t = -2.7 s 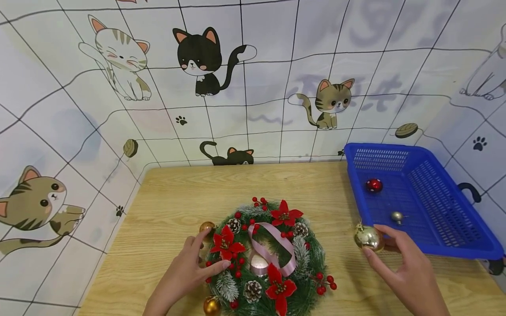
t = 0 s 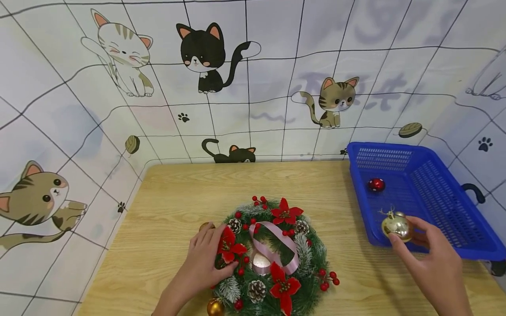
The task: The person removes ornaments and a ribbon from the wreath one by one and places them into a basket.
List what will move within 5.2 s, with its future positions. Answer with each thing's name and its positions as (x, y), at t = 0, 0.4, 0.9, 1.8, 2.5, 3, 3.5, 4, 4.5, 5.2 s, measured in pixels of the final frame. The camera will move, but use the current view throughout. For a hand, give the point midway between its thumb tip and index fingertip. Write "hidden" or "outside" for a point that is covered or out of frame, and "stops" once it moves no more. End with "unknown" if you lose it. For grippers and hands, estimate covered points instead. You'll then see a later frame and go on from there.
large pale gold ball ornament: (396, 227) (398, 226) (400, 226) (403, 225) (405, 226) (404, 225) (367, 177) stops
left hand: (235, 243) (235, 244) (235, 247) (237, 251) (239, 256) (240, 258) (234, 253) (236, 257) stops
right hand: (401, 228) (401, 227) (403, 227) (408, 226) (410, 225) (410, 225) (411, 225) (415, 224) (415, 228) (412, 231)

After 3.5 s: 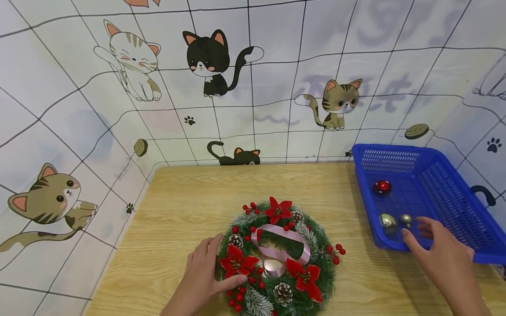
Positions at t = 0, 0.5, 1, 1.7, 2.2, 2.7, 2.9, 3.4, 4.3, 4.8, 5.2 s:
green Christmas wreath with red flowers and pink ribbon: (277, 260) (277, 260) (277, 260) (278, 260) (276, 256) (273, 252) (273, 250) (271, 246) (270, 240) stops
left hand: (238, 253) (240, 257) (241, 258) (242, 259) (241, 258) (242, 258) (242, 258) (244, 257) (246, 256) stops
right hand: (417, 227) (422, 226) (421, 230) (418, 233) (413, 233) (405, 234) (400, 235) (392, 236) (368, 240) (354, 245) (341, 253)

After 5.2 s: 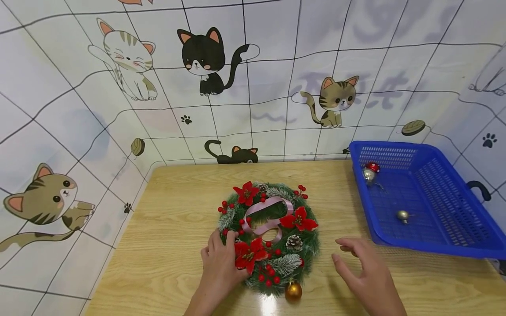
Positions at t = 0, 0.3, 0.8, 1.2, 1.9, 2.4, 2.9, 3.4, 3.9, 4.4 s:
small orange-gold ball ornament: (293, 291) (293, 291) (293, 291) (293, 291) (304, 280) (311, 274) (323, 260) (327, 255) (329, 250) (337, 245)
left hand: (247, 253) (248, 253) (251, 253) (252, 253) (255, 253) (256, 253) (241, 243) (238, 240) (236, 240) (235, 237)
right hand: (338, 250) (332, 252) (317, 262) (312, 273) (304, 282) (310, 279) (323, 264) (328, 257) (332, 253) (340, 249)

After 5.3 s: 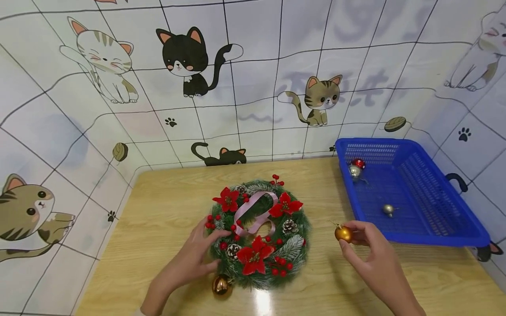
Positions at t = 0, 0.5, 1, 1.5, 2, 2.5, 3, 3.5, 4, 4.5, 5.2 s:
small orange-gold ball ornament: (343, 233) (360, 225) (380, 220) (386, 219) (387, 218) (388, 219) (387, 219) (388, 218) (382, 224) (355, 184) (355, 184)
left hand: (228, 249) (232, 251) (235, 254) (238, 255) (238, 254) (241, 255) (246, 255) (250, 255) (247, 258) (244, 254) (236, 245)
right hand: (345, 235) (364, 225) (383, 220) (389, 220) (389, 218) (393, 216) (393, 217) (393, 218) (395, 216) (393, 219) (376, 222)

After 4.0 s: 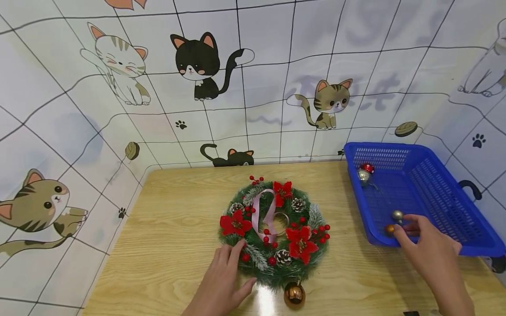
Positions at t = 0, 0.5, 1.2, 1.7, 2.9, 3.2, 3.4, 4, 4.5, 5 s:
small orange-gold ball ornament: (391, 230) (364, 189) stops
left hand: (253, 260) (250, 255) (243, 246) (249, 246) (255, 250) (255, 251) (256, 252) (256, 253) stops
right hand: (404, 222) (402, 225) (385, 228) (372, 232) (335, 251) (321, 261) (316, 269) (307, 279) stops

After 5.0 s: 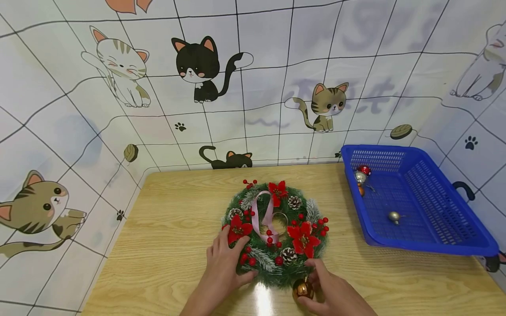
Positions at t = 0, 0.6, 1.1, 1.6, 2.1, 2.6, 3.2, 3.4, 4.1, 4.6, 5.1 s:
shiny copper ball ornament: (303, 291) (316, 274) (322, 262) (334, 249) (346, 240) (363, 230) (381, 226) (385, 225) (392, 225) stops
left hand: (257, 256) (256, 257) (256, 260) (257, 263) (259, 267) (260, 268) (259, 272) (260, 273) (262, 276) (262, 277) (262, 272)
right hand: (304, 282) (315, 275) (324, 262) (337, 247) (350, 237) (369, 230) (388, 222) (391, 221) (399, 221) stops

